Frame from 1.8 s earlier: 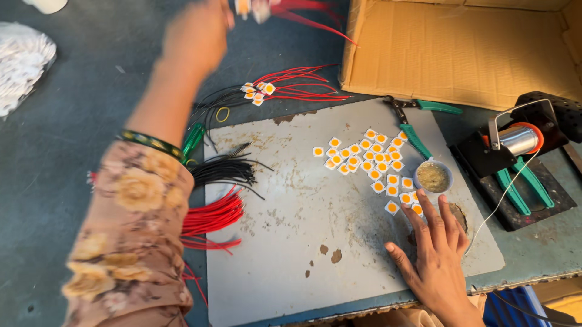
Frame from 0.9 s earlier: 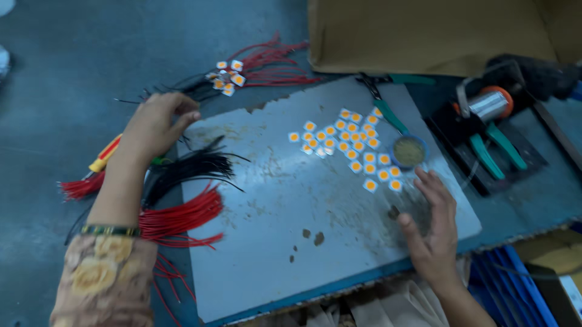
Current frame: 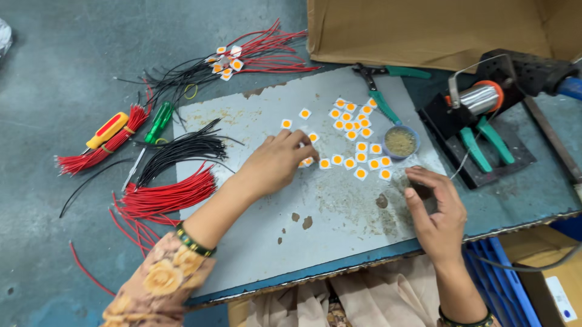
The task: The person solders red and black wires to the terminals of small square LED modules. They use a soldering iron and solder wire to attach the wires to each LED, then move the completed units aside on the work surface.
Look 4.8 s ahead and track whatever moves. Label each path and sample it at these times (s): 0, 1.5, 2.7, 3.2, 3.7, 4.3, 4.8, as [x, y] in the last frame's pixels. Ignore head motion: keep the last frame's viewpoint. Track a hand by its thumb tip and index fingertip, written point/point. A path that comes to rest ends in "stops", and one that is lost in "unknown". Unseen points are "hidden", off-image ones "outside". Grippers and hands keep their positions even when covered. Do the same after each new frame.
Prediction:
square white and orange LED module: hidden hidden [276, 167] [276, 167] [273, 171] [282, 210] [288, 215]
left hand: [290, 165]/[313, 159] [315, 163]/[315, 149] [286, 140]/[290, 127] [259, 158]/[264, 137] [277, 183]/[277, 169] [289, 215]/[283, 197] [354, 138]/[363, 126]
right hand: [407, 189]/[411, 175] [366, 298]/[351, 283] [393, 187]/[388, 181] [382, 195]/[376, 188] [376, 197]/[373, 189] [373, 195]/[371, 189] [366, 193]/[364, 187]

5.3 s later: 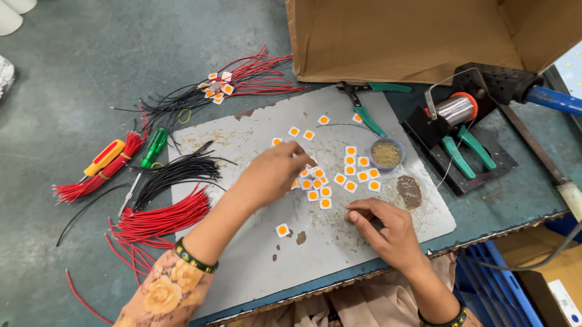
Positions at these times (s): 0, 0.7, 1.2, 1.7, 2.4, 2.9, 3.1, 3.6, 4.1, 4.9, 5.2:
square white and orange LED module: [357, 117] [357, 117] [338, 119] [321, 120] [322, 121] [322, 121] [322, 121] [322, 121] [322, 121] hidden hidden
cluster of square LED modules: [312, 182] [306, 181] [306, 181] [306, 181] [310, 186] [313, 187] stops
left hand: [297, 172]/[311, 166] [315, 125]/[319, 119] [353, 120]/[343, 111] [315, 122]/[310, 115] [292, 205]/[311, 201] [279, 198]/[293, 193] [294, 201]/[296, 183] [286, 193]/[286, 180] [301, 210]/[301, 196] [300, 213]/[295, 198] [309, 217]/[308, 198]
right hand: [352, 217]/[350, 208] [346, 217]/[346, 208] [329, 213]/[332, 207] [347, 216]/[347, 207] [350, 217]/[347, 203] [337, 196]/[335, 175] [345, 182]/[344, 168] [351, 184]/[355, 177] [344, 216]/[338, 208] [342, 201]/[341, 194] [346, 197]/[345, 181]

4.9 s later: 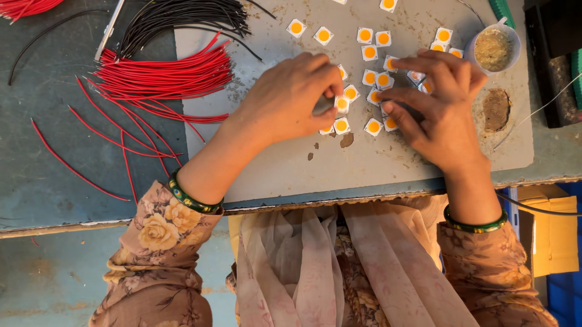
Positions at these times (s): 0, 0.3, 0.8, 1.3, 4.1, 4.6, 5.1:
loose red wire: [70, 169] [70, 169] [70, 169] [70, 169] [68, 168] [126, 140] [129, 116]
loose red wire: [126, 167] [126, 167] [126, 167] [126, 167] [91, 158] [142, 138] [153, 124]
small bunch of loose red wires: [132, 129] [132, 129] [132, 129] [132, 129] [132, 129] [152, 136] [169, 135]
left hand: [331, 110]/[332, 89] [340, 117]/[347, 93] [364, 99]/[362, 67] [372, 87]/[369, 65] [111, 186]/[124, 168] [163, 150]/[158, 147] [180, 128]/[170, 127]
right hand: [384, 106]/[387, 97] [391, 102]/[396, 82] [387, 99]/[404, 69] [383, 103]/[397, 77] unknown

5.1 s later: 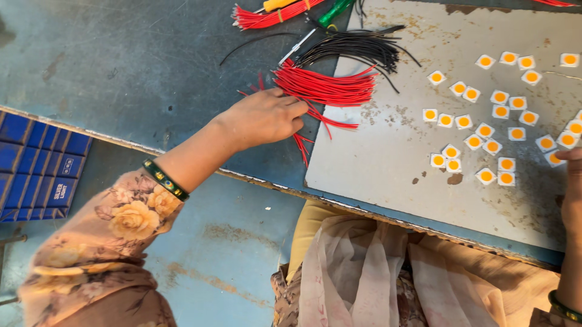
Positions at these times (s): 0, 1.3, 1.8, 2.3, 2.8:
small bunch of loose red wires: [296, 125] [295, 116] [307, 99] [314, 104] [315, 94]
left hand: [293, 127]/[287, 123] [283, 124]/[283, 116] [310, 108]/[308, 98] [304, 104]/[305, 96] [294, 115]/[292, 105]

